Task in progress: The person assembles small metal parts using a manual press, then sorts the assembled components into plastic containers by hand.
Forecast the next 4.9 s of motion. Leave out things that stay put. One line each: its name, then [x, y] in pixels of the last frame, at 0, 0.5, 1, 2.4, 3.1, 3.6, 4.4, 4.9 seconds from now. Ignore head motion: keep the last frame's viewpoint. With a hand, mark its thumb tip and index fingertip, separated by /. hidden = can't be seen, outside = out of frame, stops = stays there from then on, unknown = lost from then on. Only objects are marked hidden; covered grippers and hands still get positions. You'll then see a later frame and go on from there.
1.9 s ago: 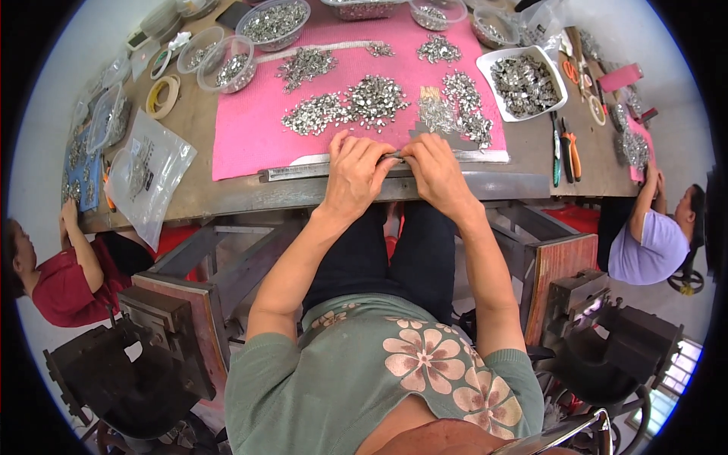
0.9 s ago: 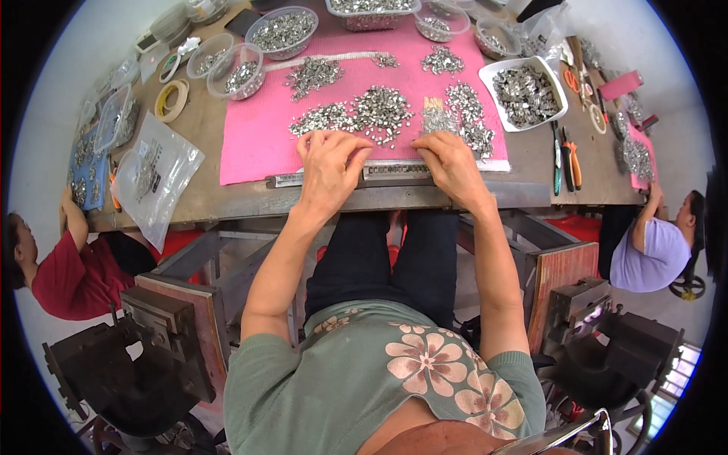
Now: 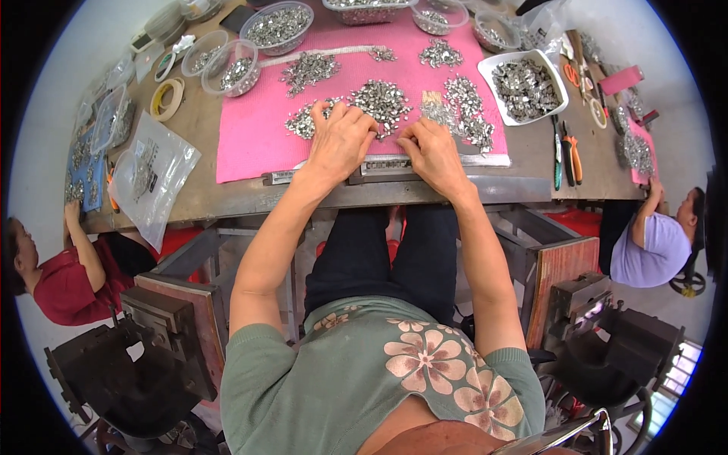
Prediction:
long metal channel jig: [346, 172] [346, 172] [346, 172] [346, 172] [346, 172] [349, 172] [415, 172] [411, 174]
left hand: [371, 133]/[371, 128] [400, 163]/[399, 157] [405, 166]/[403, 159] [408, 166]/[403, 158] [331, 161]/[331, 153] [301, 184]/[289, 164] [407, 181]/[408, 157] [402, 177]/[402, 161]
right hand: [401, 142]/[406, 139] [421, 158]/[423, 156] [408, 118]/[409, 114] [401, 132]/[404, 125] [403, 133]/[407, 131] [427, 160]/[427, 157] [450, 175]/[452, 160] [447, 165]/[446, 159]

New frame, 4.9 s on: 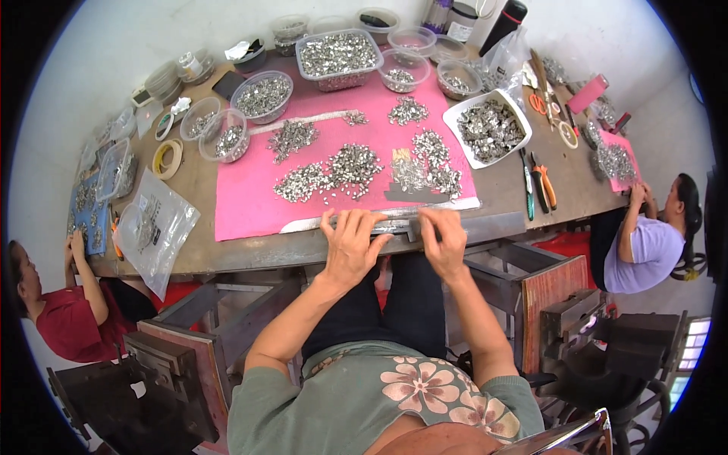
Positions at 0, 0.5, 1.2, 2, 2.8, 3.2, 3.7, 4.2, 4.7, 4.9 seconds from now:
left hand: [382, 231]/[380, 216] [352, 127]/[350, 124] [376, 205]/[373, 202] [378, 210]/[379, 206] [384, 224]/[385, 220] [389, 224]/[388, 220] [380, 201]/[379, 190] [348, 122]/[346, 119] [356, 139]/[356, 134] [372, 197]/[375, 192]
right hand: [422, 215]/[420, 211] [389, 127]/[389, 124] [389, 126]/[396, 124] [403, 202]/[404, 198] [401, 227]/[403, 223] [407, 220]/[406, 215] [394, 146]/[392, 141] [372, 121]/[375, 119] [393, 204]/[395, 200] [394, 204]/[395, 200]

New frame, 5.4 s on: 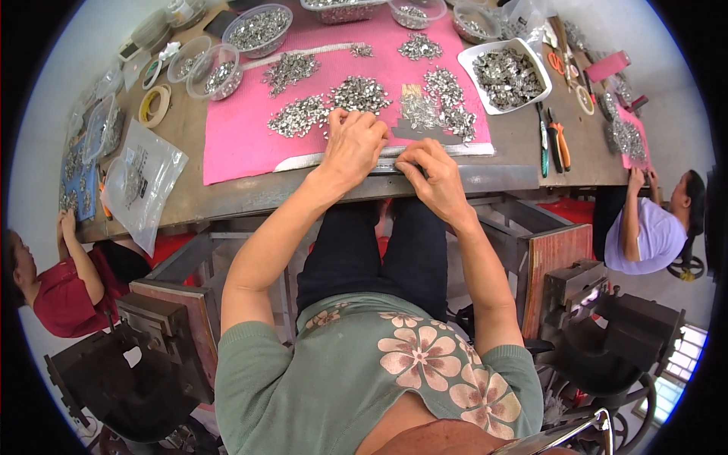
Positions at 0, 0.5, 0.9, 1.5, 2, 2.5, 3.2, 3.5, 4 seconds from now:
left hand: [383, 140]/[382, 136] [372, 144]/[373, 142] [383, 163]/[382, 158] [384, 177]/[388, 159] [389, 145]/[412, 128] [394, 127]/[399, 121] [392, 126]/[392, 122] [387, 125]/[392, 120] [393, 128]/[400, 123]
right hand: [401, 163]/[404, 159] [399, 165]/[401, 160] [402, 166]/[402, 156] [411, 163]/[408, 155] [428, 150]/[421, 137] [437, 145]/[433, 136] [427, 134]/[430, 131] [422, 150]/[426, 148] [406, 163]/[407, 161]

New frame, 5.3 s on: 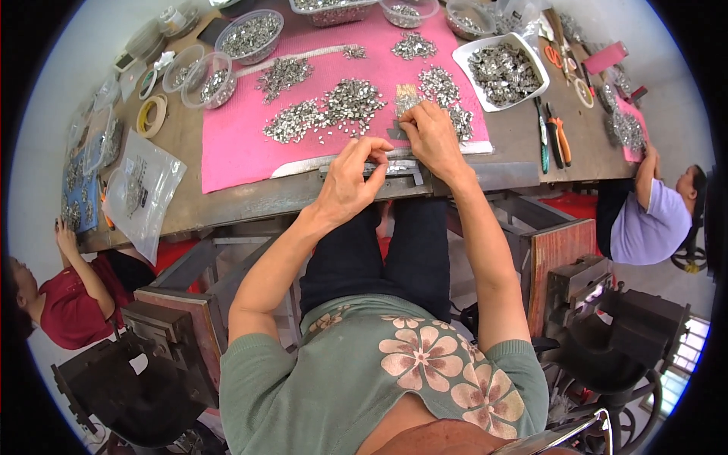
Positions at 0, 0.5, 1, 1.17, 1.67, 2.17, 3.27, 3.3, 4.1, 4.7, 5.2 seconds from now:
left hand: [382, 165]/[384, 146] [381, 168]/[391, 148] [382, 175]/[386, 154] [382, 177]/[384, 161] [386, 177]/[385, 161] [294, 92]/[286, 73] [345, 136]/[349, 129] [344, 136]/[349, 129] [309, 147]/[312, 140] [327, 160]/[327, 155] [340, 172]/[339, 166]
right hand: [402, 126]/[404, 121] [406, 161]/[408, 157] [402, 167]/[404, 162] [400, 166]/[403, 162] [402, 175]/[401, 170] [330, 80]/[331, 76] [385, 143]/[389, 139] [384, 144]/[389, 139] [391, 134]/[391, 128] [387, 140]/[389, 135] [389, 143]/[389, 139]

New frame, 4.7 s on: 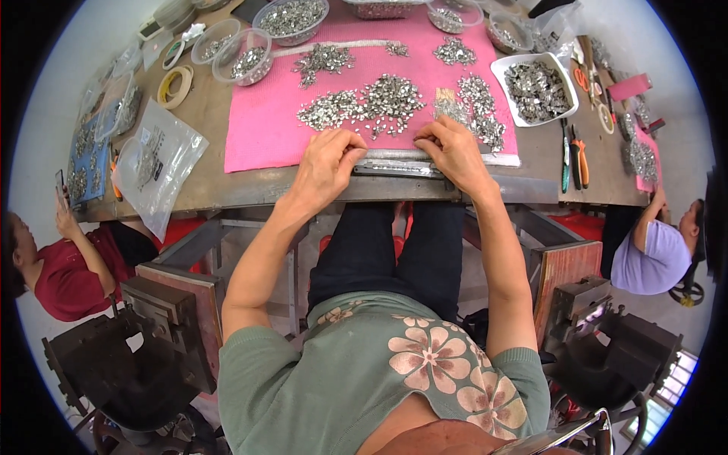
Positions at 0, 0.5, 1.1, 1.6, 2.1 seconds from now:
left hand: [360, 153]/[360, 148] [371, 166]/[372, 160] [370, 164]/[371, 151] [373, 137]/[370, 134] [374, 138]/[374, 136]
right hand: [420, 140]/[423, 135] [422, 143]/[423, 140] [402, 160]/[405, 153] [390, 166]/[392, 160] [416, 137]/[415, 133]

